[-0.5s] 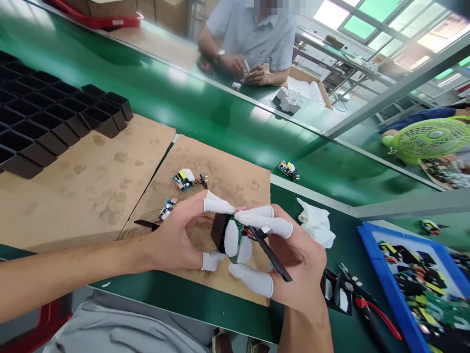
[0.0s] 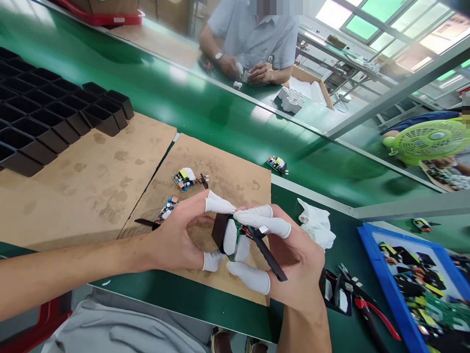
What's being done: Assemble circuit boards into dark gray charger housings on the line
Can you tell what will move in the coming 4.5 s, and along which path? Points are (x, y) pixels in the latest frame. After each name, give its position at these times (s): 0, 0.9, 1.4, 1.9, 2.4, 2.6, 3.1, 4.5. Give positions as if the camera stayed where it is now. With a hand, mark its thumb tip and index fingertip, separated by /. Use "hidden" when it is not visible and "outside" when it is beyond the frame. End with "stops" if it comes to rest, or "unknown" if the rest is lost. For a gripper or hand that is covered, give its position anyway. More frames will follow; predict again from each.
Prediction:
dark gray charger housing: (221, 231) (226, 241) hidden hidden (144, 294) (147, 275) (167, 231) (178, 215)
green circuit board with wired plug cap: (234, 239) hidden hidden hidden hidden hidden (163, 256) (183, 217)
left hand: (228, 263)/(241, 217) (206, 264)/(253, 202) unknown

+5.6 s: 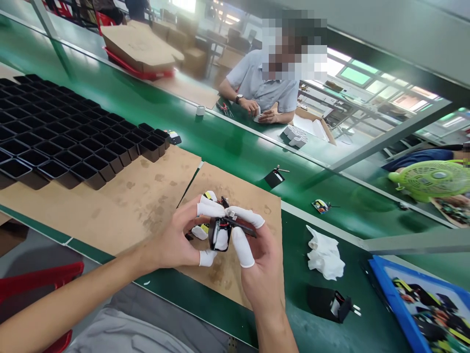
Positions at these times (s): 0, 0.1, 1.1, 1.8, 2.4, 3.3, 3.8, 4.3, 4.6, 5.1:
dark gray charger housing: (217, 234) (217, 236) (242, 261) (223, 269) (245, 257) (244, 260) stops
green circuit board with wired plug cap: (222, 236) (221, 238) hidden (236, 264) (250, 255) (247, 257) (251, 259) hidden hidden hidden
left hand: (215, 250)/(227, 218) (216, 252)/(226, 220) (235, 286)/(231, 259) (231, 285)/(223, 251) (241, 264)/(241, 245) (230, 260)/(236, 247) (235, 264)/(242, 253) (244, 265)/(246, 255) stops
right hand: (230, 226)/(229, 213) (225, 233)/(228, 214) (247, 259)/(233, 249) (237, 281)/(250, 265) (254, 270)/(257, 251) (250, 271)/(250, 252) (261, 262)/(258, 244) (256, 271)/(254, 260) (259, 272)/(251, 260) (263, 281)/(250, 278)

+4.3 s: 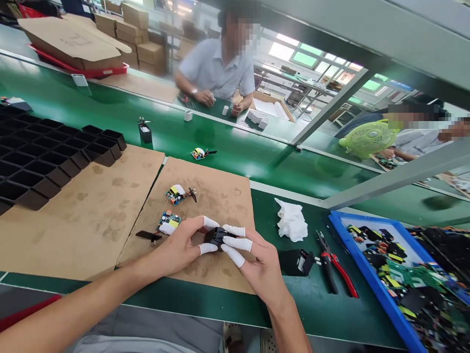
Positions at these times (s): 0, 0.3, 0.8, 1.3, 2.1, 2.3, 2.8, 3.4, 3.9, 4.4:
dark gray charger housing: (216, 238) (216, 239) (219, 241) (221, 244) (255, 251) (240, 245) (228, 245) (228, 247) (222, 247) (255, 252)
left hand: (216, 245)/(218, 235) (215, 246)/(217, 235) (216, 247)/(218, 232) (216, 249)/(221, 236) (205, 234)/(209, 218) (203, 233)/(209, 218) stops
right hand: (226, 247)/(220, 237) (229, 248)/(218, 238) (235, 255)/(223, 255) (236, 258)/(222, 255) (259, 250)/(246, 235) (253, 254)/(250, 241) (232, 259)/(225, 245) (234, 256)/(227, 246) (229, 259)/(222, 252) (258, 249)/(252, 241)

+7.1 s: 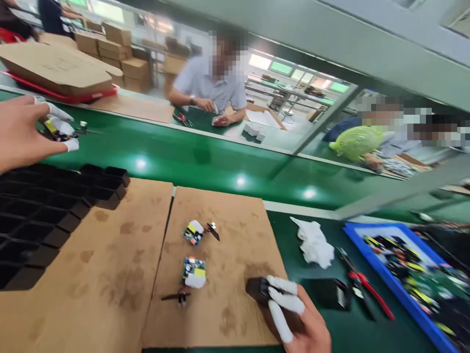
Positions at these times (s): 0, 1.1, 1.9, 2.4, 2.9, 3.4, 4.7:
dark gray charger housing: (260, 289) (261, 336) (297, 349) (298, 337) (290, 233) (262, 219) (212, 199)
green circuit board with wired plug cap: (59, 128) (160, 240) (160, 242) (164, 243) (161, 240) (159, 237) (162, 234)
left hand: (80, 133)/(53, 133) (163, 231)/(162, 219) (164, 233)/(164, 218) (166, 233)/(164, 220) (165, 232)/(164, 222) (165, 232)/(166, 219) (166, 231)/(169, 216)
right hand: (273, 303)/(268, 301) (253, 302)/(248, 288) (276, 289)/(267, 274) (264, 281)/(260, 272) (264, 211)/(263, 202) (254, 195)/(258, 187) (237, 160)/(239, 159)

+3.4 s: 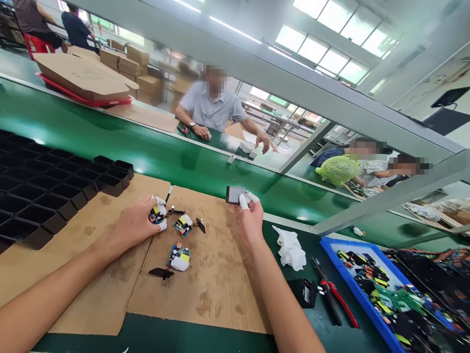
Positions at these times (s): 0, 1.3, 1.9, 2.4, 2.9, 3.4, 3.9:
dark gray charger housing: (236, 195) (203, 179) stops
green circuit board with wired plug cap: (158, 214) (159, 213) (186, 220) (223, 227) (232, 217) (234, 226) (244, 249)
dark gray charger housing: hidden hidden hidden hidden (114, 188) (177, 224) (205, 248)
left hand: (159, 221)/(162, 210) (160, 220)/(165, 207) (185, 227)/(187, 201) (206, 234)/(213, 221) (130, 193)/(130, 196) (178, 237)/(177, 211) (205, 265)/(209, 229)
right hand: (240, 196)/(243, 191) (229, 169)/(231, 168) (191, 235)/(192, 229) (219, 229)/(216, 219) (221, 226)/(230, 209) (231, 234)/(232, 212) (249, 264)/(238, 231)

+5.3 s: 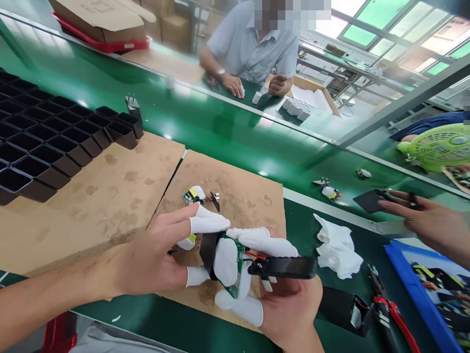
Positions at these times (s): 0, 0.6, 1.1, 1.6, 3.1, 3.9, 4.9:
green circuit board with wired plug cap: hidden hidden (234, 265) (229, 263) (231, 263) outside hidden
dark gray charger housing: (210, 252) (212, 255) (210, 253) (209, 251) (211, 257) outside hidden
left hand: (210, 262)/(234, 230) (202, 257)/(235, 226) (203, 258)/(233, 226) (206, 258)/(233, 227) (210, 273)/(230, 235) outside unknown

